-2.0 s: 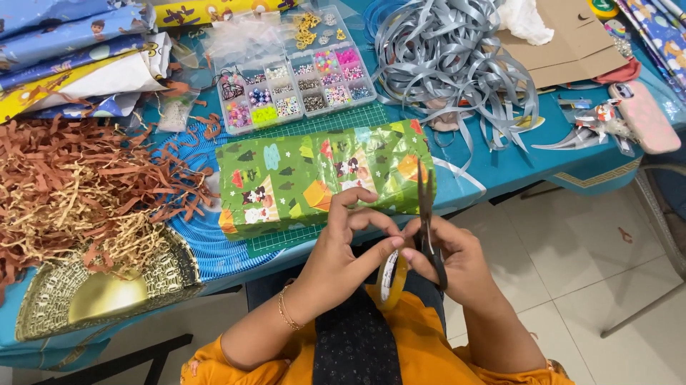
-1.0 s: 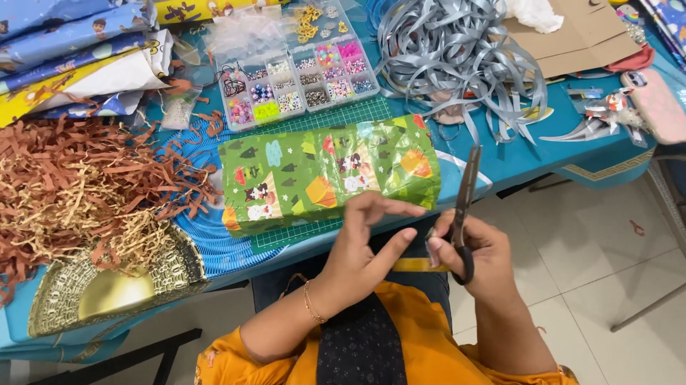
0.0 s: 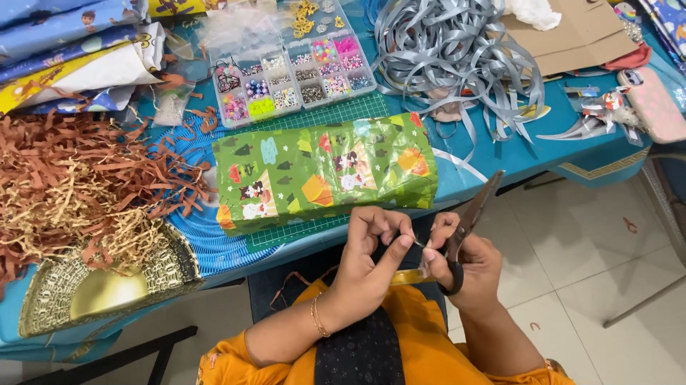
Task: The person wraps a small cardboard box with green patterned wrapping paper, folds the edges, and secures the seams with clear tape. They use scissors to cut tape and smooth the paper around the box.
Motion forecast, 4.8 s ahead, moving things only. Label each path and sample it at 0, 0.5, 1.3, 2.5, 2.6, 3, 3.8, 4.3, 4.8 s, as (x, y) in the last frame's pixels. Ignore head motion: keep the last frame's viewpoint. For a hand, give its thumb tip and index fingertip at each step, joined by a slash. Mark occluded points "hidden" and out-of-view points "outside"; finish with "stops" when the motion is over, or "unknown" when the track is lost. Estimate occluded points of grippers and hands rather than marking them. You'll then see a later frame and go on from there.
black-handled scissors: (462, 232) (449, 236) (457, 234) (489, 216) (487, 221) (450, 243) (462, 254) (482, 147) (469, 132)
roll of clear yellowish tape: (411, 277) (403, 274) (392, 273) (402, 233) (401, 230) (402, 246) (405, 264) (410, 238) (427, 240)
left hand: (404, 236)/(388, 233) (410, 246)/(396, 246) (407, 242)/(381, 238) (418, 226)/(413, 205) (418, 225)/(412, 200) (416, 205)/(408, 185) (422, 246)/(417, 211) (423, 220)/(415, 189) (434, 208)/(421, 186)
right hand: (425, 249)/(427, 250) (418, 253)/(420, 247) (421, 247)/(419, 242) (444, 242)/(448, 219) (448, 252)/(451, 220) (449, 281)/(443, 238) (467, 290)/(459, 260) (491, 171)/(497, 142) (440, 207)/(433, 200)

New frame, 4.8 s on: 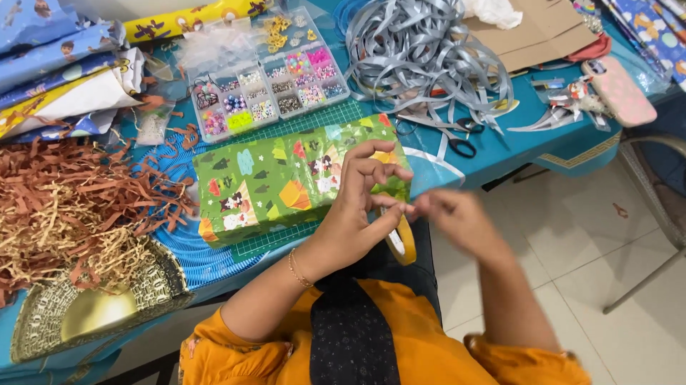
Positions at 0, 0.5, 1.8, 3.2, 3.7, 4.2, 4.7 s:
box wrapped in green patterned paper: (300, 178) (300, 178) (300, 178) (300, 178) (308, 181) (311, 180) (314, 180)
roll of clear yellowish tape: (399, 234) (419, 225) (504, 188) (498, 113) stops
left hand: (404, 203)/(389, 183) (415, 219)/(404, 202) (332, 233)/(312, 202) (249, 224)/(228, 234) (285, 151)/(272, 116) (287, 142)/(287, 108) (281, 140)/(280, 116)
right hand: (420, 205)/(413, 198) (403, 251)/(402, 216) (493, 196)/(496, 209) (360, 220)/(356, 219) (322, 148)/(312, 116) (325, 135)/(313, 108) (325, 131)/(317, 112)

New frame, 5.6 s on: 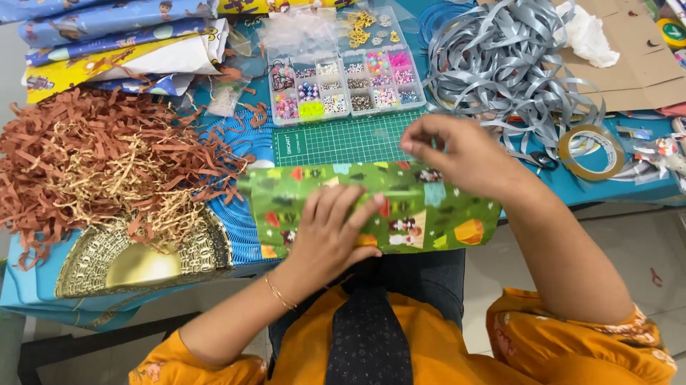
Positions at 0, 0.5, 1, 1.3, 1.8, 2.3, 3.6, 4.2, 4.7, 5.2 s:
box wrapped in green patterned paper: (371, 209) (366, 217) (364, 217) (363, 216) (365, 213) (355, 211) (373, 214) (374, 213) (339, 131) (455, 92)
left hand: (381, 253)/(382, 197) (381, 252)/(388, 240) (382, 255)/(388, 244) (380, 251)/(387, 250) (345, 242)/(377, 248) (378, 259)/(348, 251) (230, 227)/(198, 199) (207, 240)/(187, 224) (247, 236)/(239, 232) (301, 211)/(271, 174)
right hand: (407, 153)/(401, 151) (385, 207)/(385, 215) (381, 209)/(380, 210) (383, 214)/(382, 202) (375, 220)/(368, 206) (407, 225)/(397, 187) (511, 256)/(531, 217) (377, 258)/(382, 190) (374, 191)/(394, 93) (455, 149)/(519, 111)

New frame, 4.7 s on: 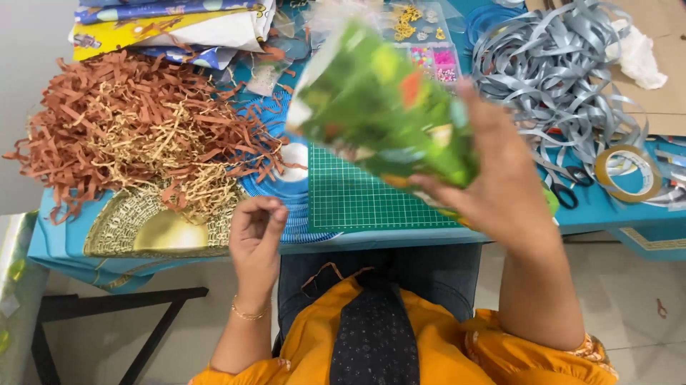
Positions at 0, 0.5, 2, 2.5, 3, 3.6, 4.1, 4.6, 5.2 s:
box wrapped in green patterned paper: (391, 118) (507, 92) (417, 166) (392, 164) (376, 171) (386, 174) (380, 177) (424, 130) (430, 153)
left hand: (281, 213)/(274, 209) (340, 194)/(314, 154) (389, 163)/(344, 136) (359, 167)/(351, 147) (341, 180)/(363, 177) (346, 182)/(362, 180) (339, 190)/(353, 177) (370, 199)/(303, 124) (426, 233)/(392, 115)
right hand: (416, 182)/(459, 84) (502, 149)/(569, 119) (484, 175)/(485, 159) (454, 201)/(462, 173) (440, 241)/(430, 233) (428, 242)/(438, 225) (443, 247)/(429, 238) (454, 197)/(526, 121) (459, 204)/(477, 150)

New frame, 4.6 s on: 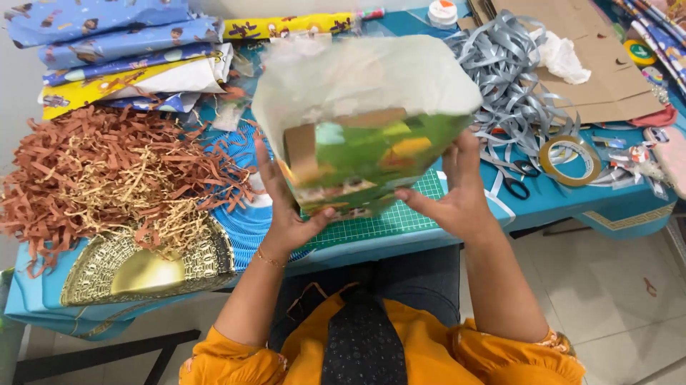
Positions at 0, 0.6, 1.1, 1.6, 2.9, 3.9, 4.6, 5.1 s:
box wrapped in green patterned paper: (362, 139) (363, 158) (352, 158) (367, 159) (349, 179) (369, 225) (376, 228) (377, 220)
left hand: (326, 207)/(254, 147) (355, 224)/(299, 126) (346, 233)/(309, 133) (379, 228)/(363, 178) (335, 245)/(322, 200) (351, 200)/(364, 194) (339, 215)/(366, 143) (350, 284)/(330, 222)
right hand: (399, 195)/(443, 121) (396, 199)/(400, 149) (388, 212)/(395, 164) (399, 215)/(441, 145) (383, 229)/(376, 192) (387, 250)/(382, 232) (393, 266)/(379, 219) (397, 249)/(404, 227)

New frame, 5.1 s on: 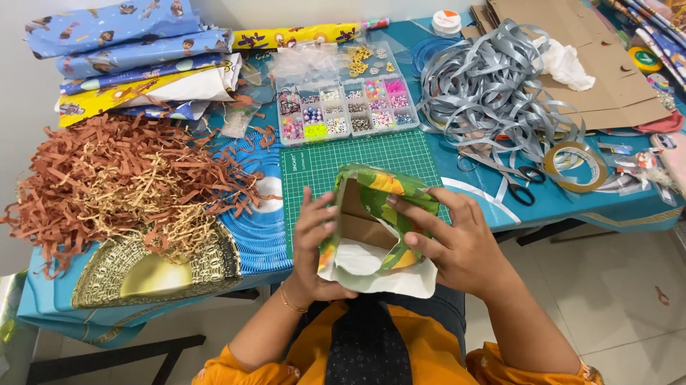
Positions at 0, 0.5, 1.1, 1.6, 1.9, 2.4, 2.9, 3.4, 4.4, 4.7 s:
left hand: (354, 292)/(334, 230) (380, 305)/(368, 285) (387, 314)/(371, 297) (354, 316)/(306, 266) (363, 270)/(346, 219) (383, 264)/(377, 230) (378, 259)/(389, 240) (389, 261)/(392, 253) (405, 261)/(404, 265) (406, 267)/(406, 274)
right hand: (401, 256)/(408, 235) (399, 270)/(417, 212) (411, 252)/(418, 238) (408, 255)/(405, 244) (397, 253)/(384, 236) (405, 260)/(389, 239) (403, 263)/(415, 232) (444, 293)/(410, 228) (424, 220)/(419, 226) (430, 214)/(423, 225)

